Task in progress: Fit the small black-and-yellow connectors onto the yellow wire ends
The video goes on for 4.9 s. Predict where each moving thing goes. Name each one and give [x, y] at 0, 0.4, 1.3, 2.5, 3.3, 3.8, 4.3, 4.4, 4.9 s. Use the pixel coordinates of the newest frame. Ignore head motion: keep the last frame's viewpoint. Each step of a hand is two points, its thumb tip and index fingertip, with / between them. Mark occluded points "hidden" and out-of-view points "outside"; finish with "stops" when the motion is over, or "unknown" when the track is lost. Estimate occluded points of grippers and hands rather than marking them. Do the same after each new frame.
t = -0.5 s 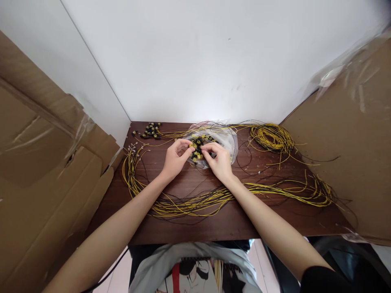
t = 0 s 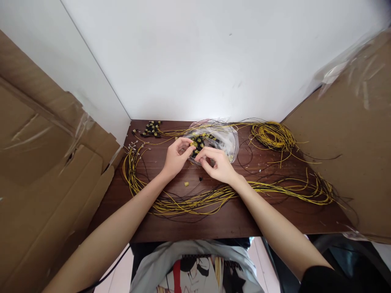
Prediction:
yellow connector on a thin wire: [194, 146] [194, 146] [195, 145] [199, 152] stops
small black connector piece: [200, 178] [200, 178] [199, 178] [202, 152] [202, 153] [202, 152] hidden hidden hidden
left hand: [195, 148]/[192, 145] [196, 149]/[193, 145] [196, 149]/[194, 145] [200, 156]/[200, 152] stops
right hand: [201, 160]/[195, 163] [186, 182]/[183, 181] [199, 181]/[198, 179] [205, 153]/[201, 153] [205, 155]/[202, 154] [204, 152]/[202, 152] [203, 153]/[201, 154] stops

